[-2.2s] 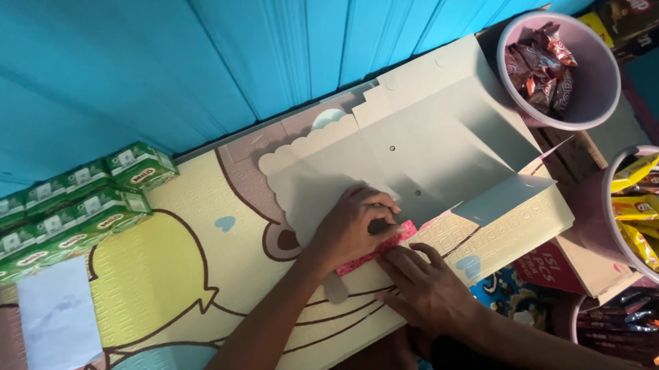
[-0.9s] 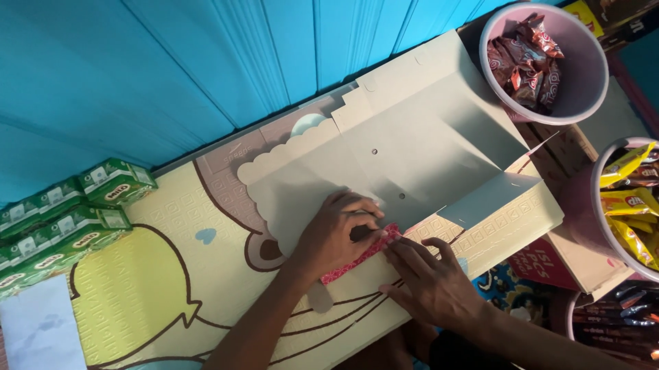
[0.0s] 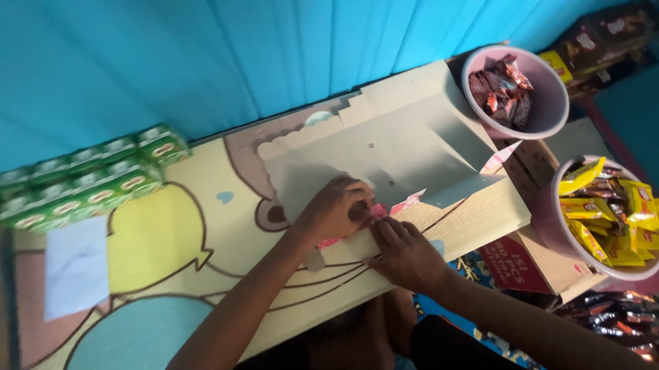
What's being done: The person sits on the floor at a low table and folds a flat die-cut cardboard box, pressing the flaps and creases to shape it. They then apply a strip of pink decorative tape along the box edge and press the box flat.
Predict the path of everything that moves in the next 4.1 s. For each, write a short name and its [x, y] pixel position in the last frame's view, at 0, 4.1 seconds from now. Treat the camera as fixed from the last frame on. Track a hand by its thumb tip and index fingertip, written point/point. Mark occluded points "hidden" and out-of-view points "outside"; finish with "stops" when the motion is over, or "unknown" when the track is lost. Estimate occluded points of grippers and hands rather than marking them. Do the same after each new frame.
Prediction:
flat die-cut cardboard box with pink patterned side: [389, 159] [313, 214]
left hand: [367, 219]/[366, 209] outside
right hand: [361, 261]/[370, 222] outside

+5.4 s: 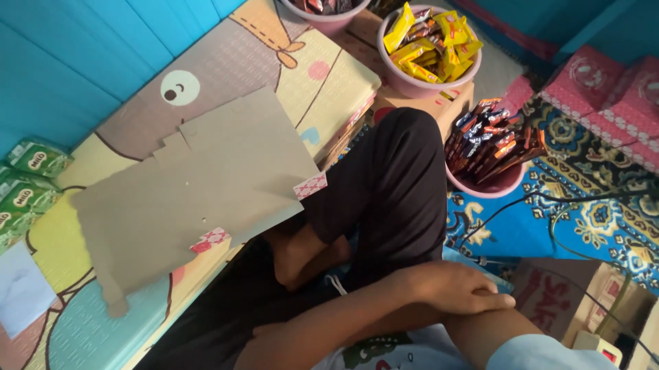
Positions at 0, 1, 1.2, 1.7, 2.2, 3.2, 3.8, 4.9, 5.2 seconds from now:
flat die-cut cardboard box with pink patterned side: [202, 193] [199, 200] [200, 201] [213, 188] [260, 192] [277, 170] [271, 179] stops
left hand: [504, 302]/[481, 312] [331, 318]/[336, 305] [266, 327]/[262, 312] [185, 297]/[147, 299] [187, 275]/[155, 267] [151, 241]/[130, 229] [153, 229]/[129, 218] [160, 227]/[134, 218] [164, 214]/[137, 204]
right hand: [261, 315]/[262, 309] [176, 253]/[174, 249] [172, 256]/[169, 245] [178, 268]/[193, 254] [188, 258]/[205, 256] [150, 214]/[123, 208] [149, 219]/[117, 210] [148, 220]/[113, 211] [158, 218]/[125, 207]

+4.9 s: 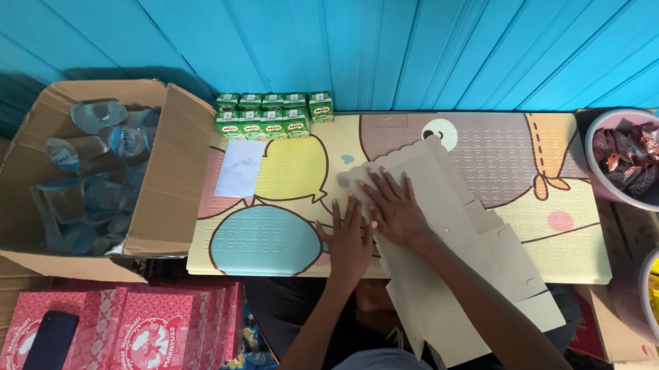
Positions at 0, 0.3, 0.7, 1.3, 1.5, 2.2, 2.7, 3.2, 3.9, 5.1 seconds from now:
flat die-cut cardboard box with pink patterned side: [451, 250] [448, 252] [451, 251] [449, 248] [449, 247] [448, 246] [445, 248] [435, 229] [375, 207] [409, 225]
left hand: [376, 223]/[363, 200] [388, 219]/[373, 194] [389, 220]/[371, 192] [392, 220]/[373, 195] [386, 222]/[370, 195] [396, 219]/[372, 190] [380, 316]/[374, 295] [337, 301]/[328, 279] [300, 305]/[289, 284] [466, 259]/[465, 233]
right hand: [372, 210]/[358, 185] [374, 212]/[362, 187] [376, 210]/[363, 185] [379, 224]/[370, 197] [380, 223]/[370, 197] [381, 223]/[370, 197] [382, 222]/[359, 208] [401, 164]/[373, 153] [485, 173]/[487, 161] [479, 240]/[477, 232]

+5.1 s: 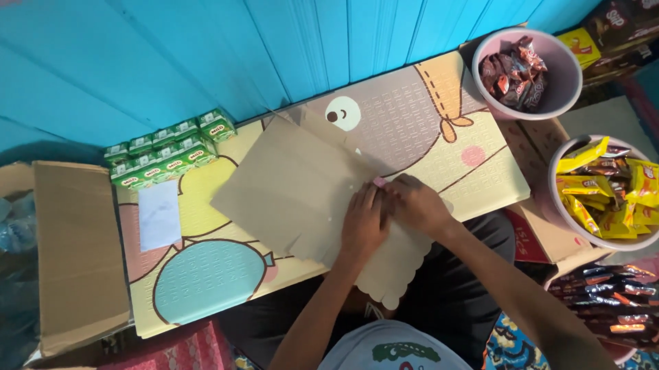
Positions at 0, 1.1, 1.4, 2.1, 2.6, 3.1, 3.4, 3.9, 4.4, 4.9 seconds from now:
flat die-cut cardboard box with pink patterned side: [327, 203] [327, 200] [327, 201] [325, 201] [325, 202] [323, 201] [322, 199] [323, 198] [323, 201] [296, 217]
left hand: [390, 215]/[382, 191] [397, 214]/[395, 198] [396, 214]/[395, 199] [395, 215]/[399, 203] [393, 221]/[402, 206] [398, 224]/[406, 207] [398, 224]/[408, 208] [402, 225]/[412, 211] [399, 227]/[410, 215] [365, 233]/[356, 228]
right hand: [391, 195]/[387, 188] [407, 198]/[403, 191] [407, 201]/[402, 195] [417, 202]/[411, 196] [415, 207]/[410, 201] [418, 204]/[413, 197] [421, 207]/[416, 200] [425, 205]/[420, 201] [421, 212]/[418, 207] [376, 263]/[376, 256]

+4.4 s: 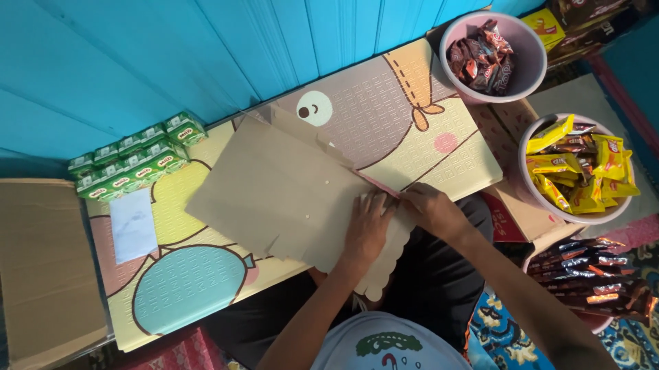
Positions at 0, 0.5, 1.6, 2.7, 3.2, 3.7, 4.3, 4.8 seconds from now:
flat die-cut cardboard box with pink patterned side: [305, 198] [278, 217] [246, 239] [255, 237] stops
left hand: [383, 219]/[394, 207] [349, 229]/[340, 224] [292, 253]/[305, 257] [305, 245]/[310, 255] [293, 235]/[285, 225] [286, 229]/[274, 208] stops
right hand: [404, 203]/[401, 198] [362, 258]/[361, 251] [302, 232]/[306, 255] [312, 234]/[317, 258] [318, 235]/[324, 257] [325, 245]/[338, 273] [325, 252]/[342, 282] [322, 256]/[340, 287]

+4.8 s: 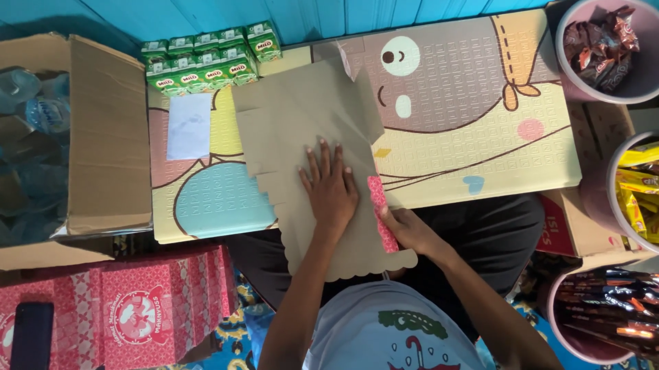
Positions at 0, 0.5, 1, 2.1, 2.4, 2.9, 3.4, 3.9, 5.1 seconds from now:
flat die-cut cardboard box with pink patterned side: [314, 164] [314, 165] [315, 165] [316, 168] [316, 168] [317, 168] [316, 167] [319, 168] [400, 162]
left hand: [348, 171]/[340, 147] [348, 171]/[339, 146] [349, 171]/[339, 145] [350, 172]/[341, 147] [351, 172]/[341, 147] [351, 172]/[342, 147] [350, 173]/[341, 147] [353, 174]/[344, 148] [386, 191]/[394, 173]
right hand: [378, 204]/[384, 239] [381, 212]/[388, 249] [380, 220]/[404, 247] [382, 249]/[407, 252] [384, 250]/[407, 255] [381, 237]/[407, 250] [380, 223]/[406, 246] [379, 213]/[389, 241] [406, 228]/[385, 257]

